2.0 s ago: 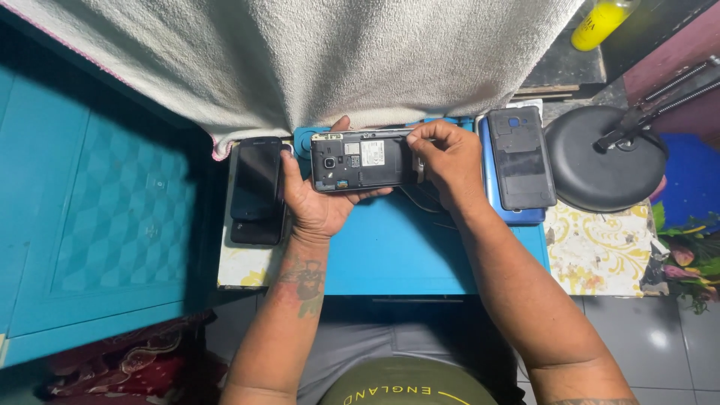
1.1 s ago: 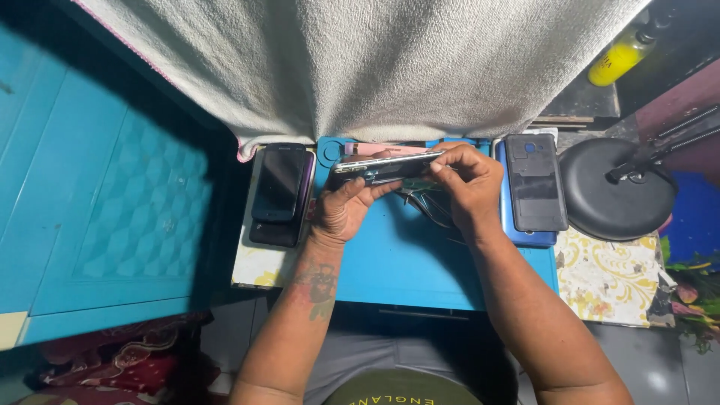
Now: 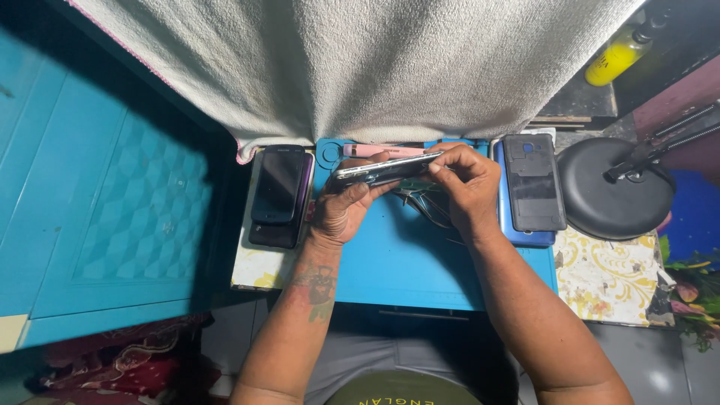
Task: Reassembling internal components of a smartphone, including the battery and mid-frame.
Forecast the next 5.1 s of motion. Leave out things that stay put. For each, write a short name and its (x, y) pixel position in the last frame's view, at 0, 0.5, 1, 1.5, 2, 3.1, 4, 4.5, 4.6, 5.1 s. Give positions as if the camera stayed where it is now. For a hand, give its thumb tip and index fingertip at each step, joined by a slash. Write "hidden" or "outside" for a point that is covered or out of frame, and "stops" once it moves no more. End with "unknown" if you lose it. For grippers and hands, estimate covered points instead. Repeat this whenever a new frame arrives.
black smartphone without back cover: (388, 169) (388, 174) (391, 176) (390, 174) (384, 175) (364, 170) (354, 163) (355, 163) stops
left hand: (369, 187)/(369, 165) (377, 190)/(374, 173) (379, 196)/(372, 179) (381, 195)/(376, 176) (368, 191)/(366, 163) (338, 173)/(352, 157) (326, 152)/(350, 144) (333, 156)/(353, 147) (338, 157)/(353, 145) (354, 166)/(357, 150)
right hand: (431, 162)/(437, 170) (434, 164)/(439, 172) (436, 167)/(441, 174) (434, 164)/(440, 173) (434, 168)/(439, 175) (421, 175)/(423, 182) (431, 162)/(432, 167) (427, 160)/(428, 164) stops

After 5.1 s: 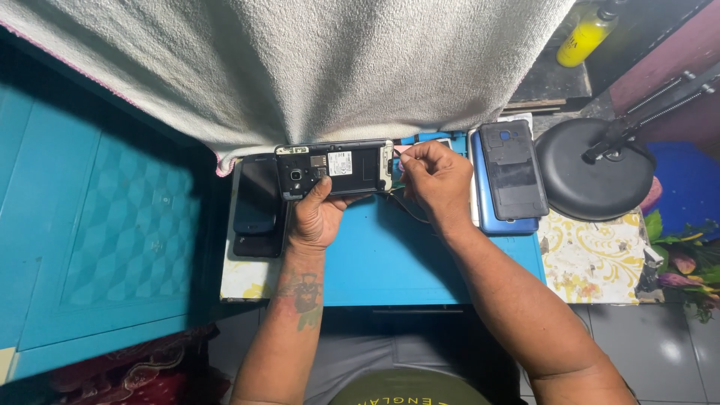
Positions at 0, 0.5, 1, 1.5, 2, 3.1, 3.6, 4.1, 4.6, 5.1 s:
black smartphone without back cover: (334, 170) (339, 172) (341, 175) (350, 177) (338, 180) (322, 176) (323, 178) (326, 178) (323, 176) (320, 174)
small thin metal pry tool: (397, 153) (400, 151) (399, 153) (401, 147) (394, 159) (380, 180) (373, 189) (372, 190) (377, 190) (376, 184)
left hand: (328, 171)/(329, 154) (327, 175)/(336, 141) (321, 176)/(334, 147) (342, 189)/(342, 152) (324, 180)/(327, 147) (263, 167)/(322, 143) (266, 165)/(321, 143) (267, 164)/(323, 142) (264, 167)/(316, 137) (308, 173)/(312, 133)
right hand: (404, 158)/(401, 162) (409, 155)/(406, 159) (409, 157)/(406, 160) (409, 151)/(403, 149) (408, 163)/(402, 161) (387, 185)/(386, 188) (375, 194)/(378, 198) (374, 194)/(379, 198) (379, 188)/(385, 196) (383, 183)/(383, 188)

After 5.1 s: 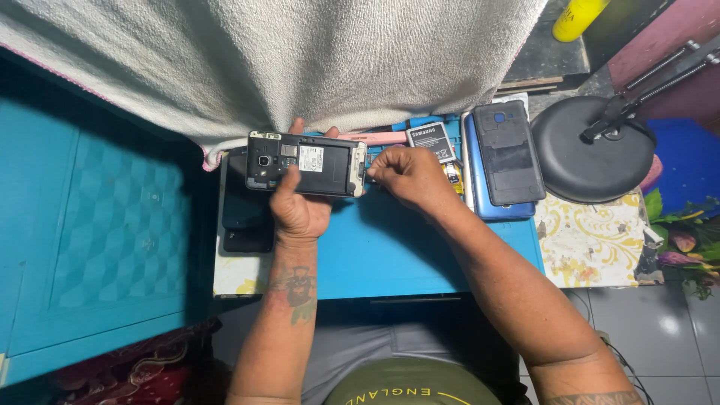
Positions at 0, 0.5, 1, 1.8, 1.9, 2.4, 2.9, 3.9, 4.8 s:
left hand: (293, 164)/(297, 122) (333, 179)/(306, 129) (348, 175)/(309, 126) (355, 182)/(323, 128) (354, 185)/(326, 127) (348, 174)/(326, 128) (345, 175)/(322, 125) (342, 169)/(325, 137) (352, 157)/(333, 140)
right hand: (373, 171)/(373, 176) (370, 173)/(376, 182) (369, 177)/(373, 185) (373, 184)/(385, 198) (372, 187)/(386, 198) (366, 182)/(370, 193) (370, 173)/(379, 191) stops

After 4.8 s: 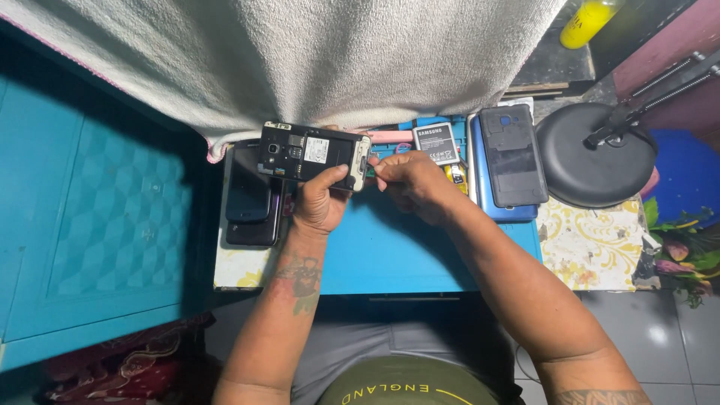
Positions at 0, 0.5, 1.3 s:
black smartphone without back cover: (314, 156) (296, 156) (284, 163)
small thin metal pry tool: (372, 166) (379, 152) hidden
left hand: (363, 153)/(345, 135) (340, 160)/(338, 134) (327, 160)/(296, 127)
right hand: (376, 170)/(381, 187) (396, 153)/(390, 151) (403, 160)/(385, 156)

